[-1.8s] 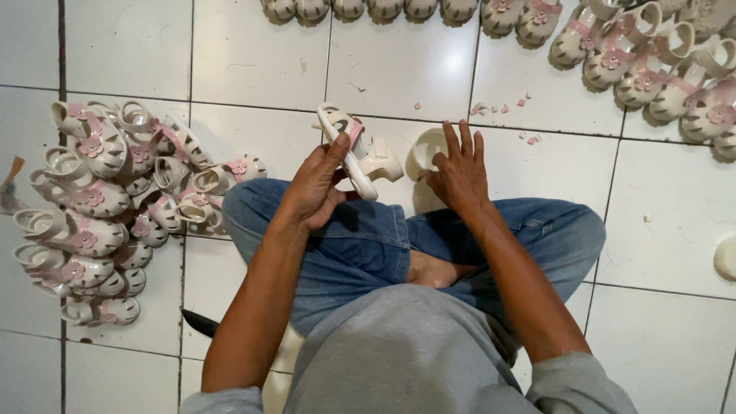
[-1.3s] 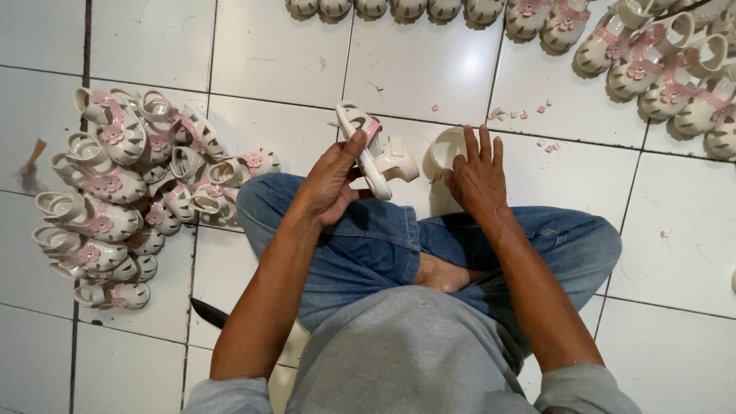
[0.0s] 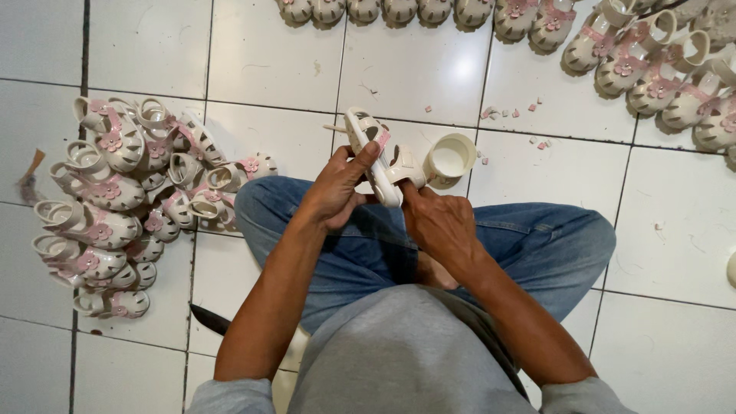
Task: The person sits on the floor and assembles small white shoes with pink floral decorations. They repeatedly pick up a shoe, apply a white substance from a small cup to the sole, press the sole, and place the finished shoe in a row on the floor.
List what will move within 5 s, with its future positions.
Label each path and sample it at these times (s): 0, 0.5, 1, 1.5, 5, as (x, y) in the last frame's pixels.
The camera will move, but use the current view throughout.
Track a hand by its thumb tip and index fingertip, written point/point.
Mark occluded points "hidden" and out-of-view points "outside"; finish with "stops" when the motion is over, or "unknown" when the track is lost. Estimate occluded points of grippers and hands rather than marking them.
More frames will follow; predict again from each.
white shoe with pink flowers: (378, 158) (380, 160) (381, 164) (406, 186) outside
left hand: (370, 143)/(375, 150) (373, 146)/(375, 152) (375, 152)/(375, 154) (361, 177)/(389, 169) (133, 128)/(52, 107)
right hand: (408, 201)/(403, 181) (406, 205)/(407, 190) (410, 212)/(408, 195) (421, 192)/(438, 137) unknown

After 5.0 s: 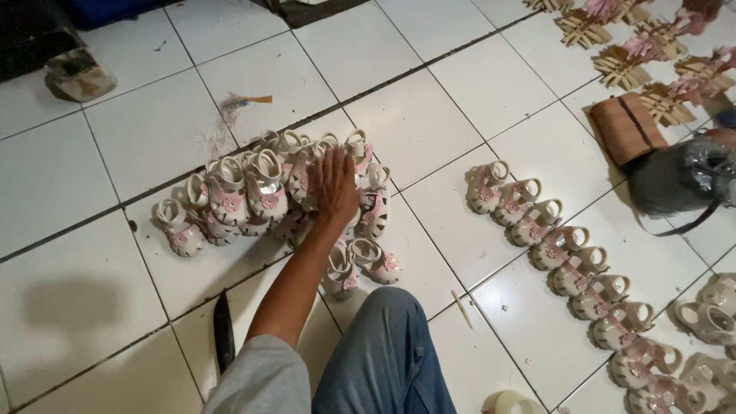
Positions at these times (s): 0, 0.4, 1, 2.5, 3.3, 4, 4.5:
white shoe with pink flowers: (358, 159) (378, 188) (444, 323) (517, 403) outside outside outside
left hand: (364, 181)/(351, 134) (390, 220)/(373, 180) (431, 377)/(449, 330) outside/(536, 413) outside outside outside

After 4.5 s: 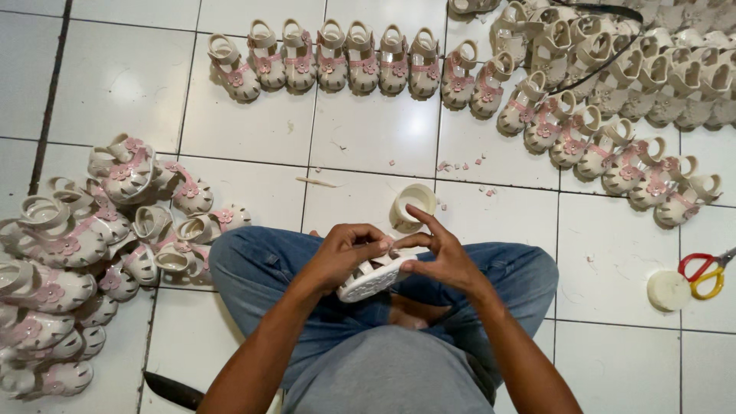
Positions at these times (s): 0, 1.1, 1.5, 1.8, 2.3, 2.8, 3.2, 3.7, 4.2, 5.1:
white shoe with pink flowers: (375, 274) (366, 241) (379, 256) (377, 261) (371, 271) (367, 270) (373, 262) (375, 267) (382, 255) (395, 257)
left hand: (387, 244)/(392, 247) (387, 223)/(387, 227) (406, 244)/(405, 247) (402, 250)/(405, 252) (400, 258)/(405, 261) (398, 254)/(400, 259) (395, 247)/(403, 244) (397, 256)/(404, 257) (392, 243)/(403, 246) (398, 267)/(393, 248)
right hand: (402, 270)/(405, 207) (437, 229)/(424, 211) (434, 249)/(413, 235) (443, 252)/(419, 237) (439, 256)/(409, 253) (423, 262)/(399, 252) (430, 252)/(409, 247) (440, 242)/(417, 232) (433, 267)/(439, 209) (423, 239)/(425, 184)

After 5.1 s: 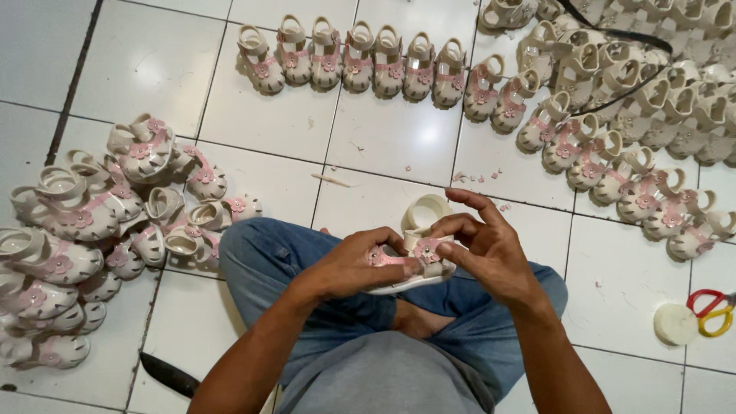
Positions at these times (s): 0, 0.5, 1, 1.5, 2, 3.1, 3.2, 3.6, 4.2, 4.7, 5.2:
white shoe with pink flowers: (408, 263) (438, 284) (434, 266) (416, 271) (359, 269) (423, 219) (422, 218) (395, 216) (380, 215) (370, 194) (361, 203)
small white cup: (427, 215) (427, 215) (427, 215) (427, 215) (421, 212) (413, 159) stops
left hand: (411, 273)/(406, 254) (420, 279)/(424, 280) (447, 284)/(417, 264) (391, 271)/(403, 256) (326, 252)/(341, 238) (383, 188)/(390, 198) (383, 189)/(391, 201) (376, 182)/(380, 189) (357, 186)/(360, 187) (349, 199)/(339, 190) (358, 210)/(347, 195)
right hand: (439, 248)/(445, 193) (437, 244)/(451, 205) (462, 259)/(493, 226) (471, 249)/(465, 227) (407, 226)/(439, 170) (446, 241)/(474, 202) (448, 240)/(481, 200) (462, 249)/(508, 206) (448, 226)/(499, 177) (415, 229)/(460, 187) (379, 205)/(371, 147)

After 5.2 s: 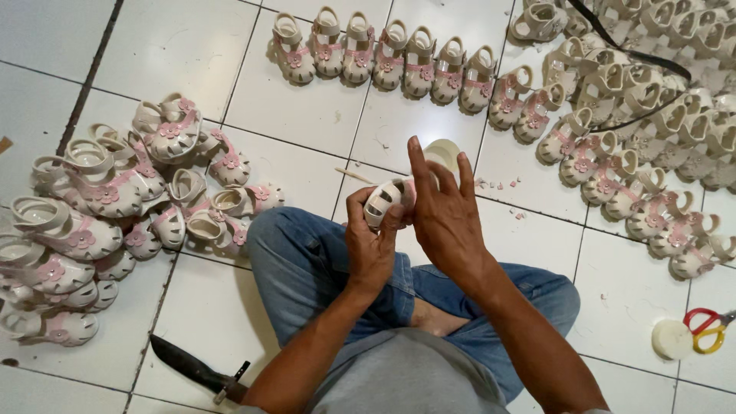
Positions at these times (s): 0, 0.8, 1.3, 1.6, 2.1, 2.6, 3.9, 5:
white shoe with pink flowers: (397, 201) (426, 229) (410, 216) (363, 206) (359, 193) (396, 196) (421, 225) (384, 219)
left hand: (397, 208)/(382, 192) (389, 201)/(403, 190) (402, 186)/(403, 185) (350, 185)/(351, 180) (341, 164)/(349, 173) (383, 161)/(390, 170) (414, 194)/(412, 200) (369, 189)/(375, 195)
right hand: (412, 204)/(414, 147) (479, 232)/(494, 189) (436, 270)/(487, 206) (426, 184)/(440, 158) (426, 187)/(439, 176) (451, 262)/(446, 240) (436, 270)/(431, 259) (438, 191)/(446, 173)

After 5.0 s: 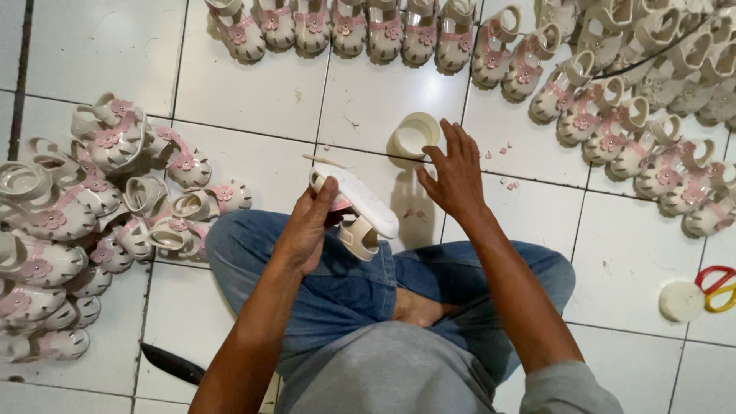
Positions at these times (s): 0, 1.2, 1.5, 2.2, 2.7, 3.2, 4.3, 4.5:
white shoe with pink flowers: (353, 208) (368, 216) (376, 217) (382, 219) (385, 222) (386, 223) (405, 237) (420, 223)
left hand: (328, 180)/(344, 180) (344, 187)/(363, 188) (353, 187)/(368, 187) (363, 193)/(374, 190) (370, 196)/(377, 191) (370, 199)/(377, 194) (383, 250)/(376, 217) (418, 266)/(418, 228)
right hand: (416, 166)/(423, 145) (411, 266)/(396, 246) (406, 261)/(399, 245) (410, 263)/(406, 257) (417, 267)/(407, 257) (418, 269)/(408, 260) (441, 214)/(464, 165) (445, 198)/(464, 156)

